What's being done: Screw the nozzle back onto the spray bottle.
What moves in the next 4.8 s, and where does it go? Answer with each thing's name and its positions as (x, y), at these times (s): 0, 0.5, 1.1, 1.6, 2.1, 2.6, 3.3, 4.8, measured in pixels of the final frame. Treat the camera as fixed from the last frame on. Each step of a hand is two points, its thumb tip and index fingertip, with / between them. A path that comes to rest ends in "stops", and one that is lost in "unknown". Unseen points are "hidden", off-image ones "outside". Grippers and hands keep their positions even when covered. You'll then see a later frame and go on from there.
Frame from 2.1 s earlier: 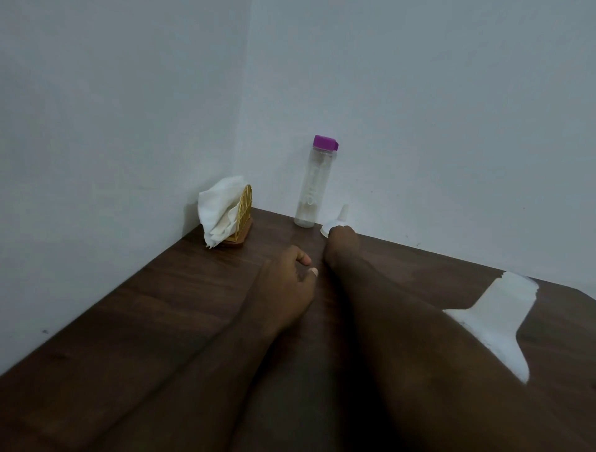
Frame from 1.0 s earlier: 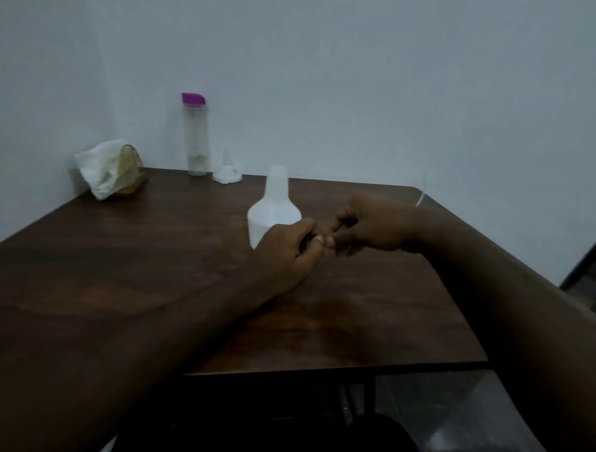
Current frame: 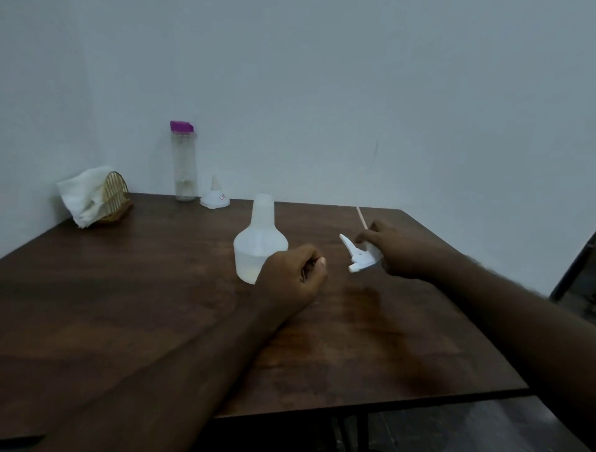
white trigger spray nozzle: (363, 256) (315, 159) (405, 134) (409, 154) (400, 151) (300, 144) (267, 172) (269, 174)
left hand: (324, 258)/(321, 266) (228, 217)/(224, 213) (270, 246)/(248, 222) (271, 247)/(247, 223) (271, 248)/(248, 223) (274, 246)/(251, 218) (277, 244)/(253, 219) (270, 236)/(258, 207)
right hand: (387, 259)/(358, 243) (323, 175)/(312, 165) (392, 128)/(383, 133) (396, 146)/(387, 150) (384, 145)/(377, 152) (286, 162)/(281, 162) (258, 193)/(259, 199) (255, 194)/(259, 193)

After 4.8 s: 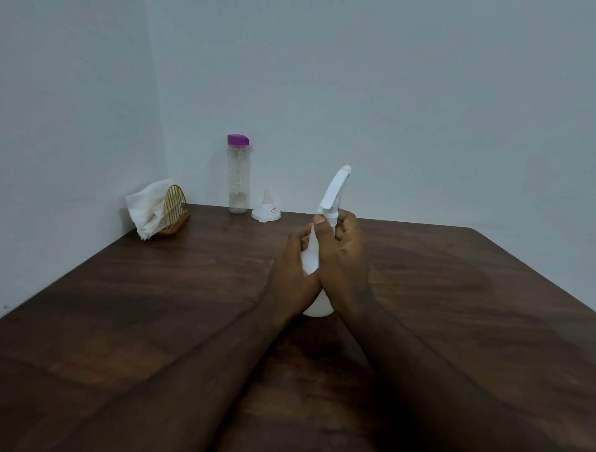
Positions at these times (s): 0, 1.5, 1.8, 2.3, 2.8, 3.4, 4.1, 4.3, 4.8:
white trigger spray nozzle: (333, 194) (332, 192) (323, 187) (320, 185) (314, 187) stops
left hand: (329, 262)/(315, 228) (335, 254)/(316, 234) (335, 248)/(318, 235) (340, 229)/(287, 201) (339, 225)/(288, 196) (334, 229)/(289, 199) stops
right hand: (316, 216)/(319, 215) (315, 213)/(315, 216) (323, 213)/(321, 211) (328, 217)/(311, 203) (316, 217)/(323, 211) (310, 218)/(319, 209) (312, 218)/(320, 189) (311, 218)/(327, 184) (307, 220)/(324, 201)

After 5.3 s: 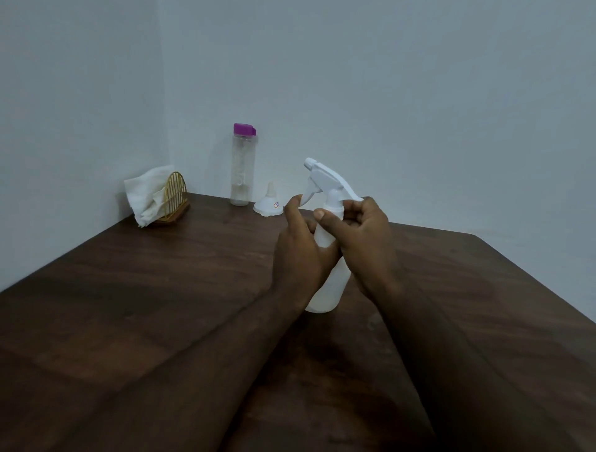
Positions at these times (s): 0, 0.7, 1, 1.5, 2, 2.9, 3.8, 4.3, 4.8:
left hand: (342, 228)/(299, 192) (338, 224)/(300, 192) (341, 228)/(300, 193) (339, 227)/(299, 194) (338, 227)/(299, 194) (341, 227)/(300, 196) (334, 227)/(302, 196) (346, 246)/(315, 207) (347, 244)/(313, 210)
right hand: (318, 211)/(335, 204) (320, 210)/(332, 204) (326, 210)/(324, 206) (325, 209)/(330, 204) (318, 210)/(335, 204) (322, 211)/(330, 205) (313, 212)/(322, 210) (304, 218)/(309, 231) (303, 213)/(307, 228)

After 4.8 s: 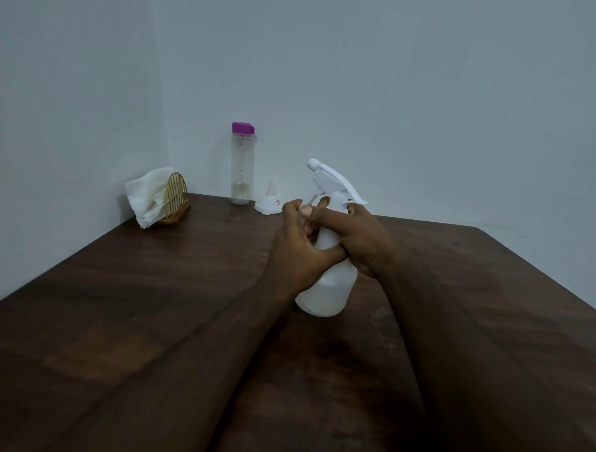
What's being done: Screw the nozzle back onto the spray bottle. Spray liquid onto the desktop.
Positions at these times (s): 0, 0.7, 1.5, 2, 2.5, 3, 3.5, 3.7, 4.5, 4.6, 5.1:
white trigger spray nozzle: (334, 185) (333, 184) (343, 189) (347, 193) (347, 193) (386, 219) (458, 273) (522, 324) outside outside outside
translucent spray bottle: (328, 277) (328, 274) (332, 282) (331, 286) (335, 287) (369, 336) outside outside outside outside outside
left hand: (349, 240)/(313, 207) (350, 273)/(320, 222) (357, 296)/(339, 251) (348, 286)/(348, 257) (329, 256)/(335, 260) (337, 286)/(351, 288) (332, 305)/(341, 313) (343, 303)/(345, 308) (353, 266)/(352, 279) (360, 270)/(359, 284) (366, 275)/(361, 294)
right hand: (304, 210)/(308, 225) (303, 209)/(304, 224) (325, 216)/(319, 228) (315, 223)/(327, 244) (342, 229)/(355, 230) (345, 253)/(352, 231) (399, 311)/(414, 292) (465, 387)/(463, 350) outside outside outside

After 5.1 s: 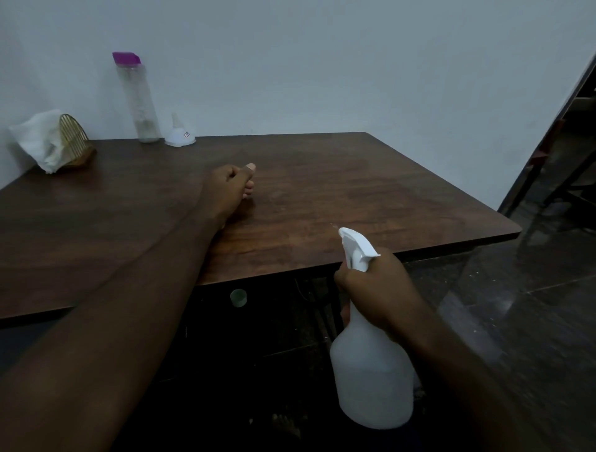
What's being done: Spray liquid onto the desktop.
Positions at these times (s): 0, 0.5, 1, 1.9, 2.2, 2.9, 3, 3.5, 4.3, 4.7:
white trigger spray nozzle: (358, 249) (355, 252) (355, 256) (351, 258) (352, 259) (353, 265) (343, 247) (264, 90) (230, 102) (209, 82)
translucent spray bottle: (372, 369) (373, 372) (368, 375) (358, 378) (362, 380) (364, 392) (360, 376) (272, 203) (243, 190) (222, 147)
left hand: (251, 162)/(253, 178) (253, 163)/(254, 178) (253, 163)/(256, 178) (255, 165)/(256, 181) (256, 167)/(256, 182) (255, 168)/(257, 182) (255, 168)/(257, 182) (245, 168)/(251, 177) (213, 183)/(212, 181) (212, 179)/(201, 190)
right hand: (344, 281)/(345, 281) (342, 282)/(343, 279) (343, 284)/(346, 285) (335, 286)/(334, 282) (338, 287)/(336, 280) (339, 293)/(338, 286) (327, 277)/(328, 272) (252, 139)/(244, 115) (215, 211)/(251, 170) (209, 160)/(227, 136)

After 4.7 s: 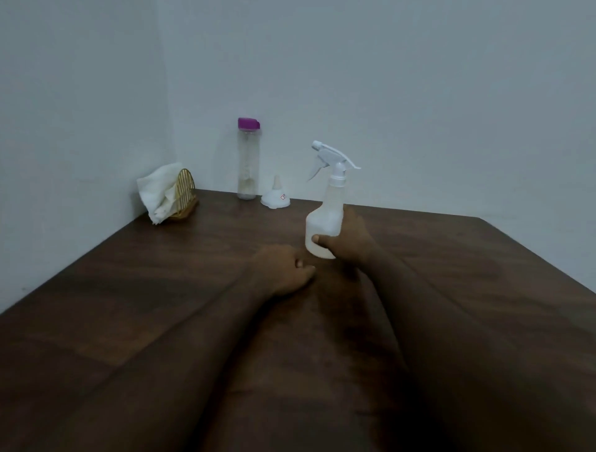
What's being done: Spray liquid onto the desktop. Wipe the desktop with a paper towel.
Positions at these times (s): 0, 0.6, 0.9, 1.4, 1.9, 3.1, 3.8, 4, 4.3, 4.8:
white trigger spray nozzle: (332, 160) (326, 143) (333, 142) stops
translucent spray bottle: (326, 226) (324, 190) (330, 189) stops
white paper towel: hidden hidden hidden hidden hidden hidden (166, 202) (165, 205) (168, 207) (261, 248)
left hand: (312, 264)/(298, 275) (305, 243)/(293, 260) (306, 243)/(295, 259) (304, 240)/(293, 256) (302, 240)/(291, 256) (170, 198)/(160, 197) (151, 190)/(154, 200) (152, 189)/(155, 197) (155, 192)/(149, 195) (242, 216)/(244, 233)
right hand: (310, 239)/(332, 213) (314, 198)/(335, 180) (319, 198)/(339, 179) (322, 198)/(349, 185) (315, 209)/(359, 189) (175, 210)/(180, 217) (166, 204)/(168, 211) (170, 194)/(166, 198) (177, 187)/(171, 192) (277, 213)/(270, 212)

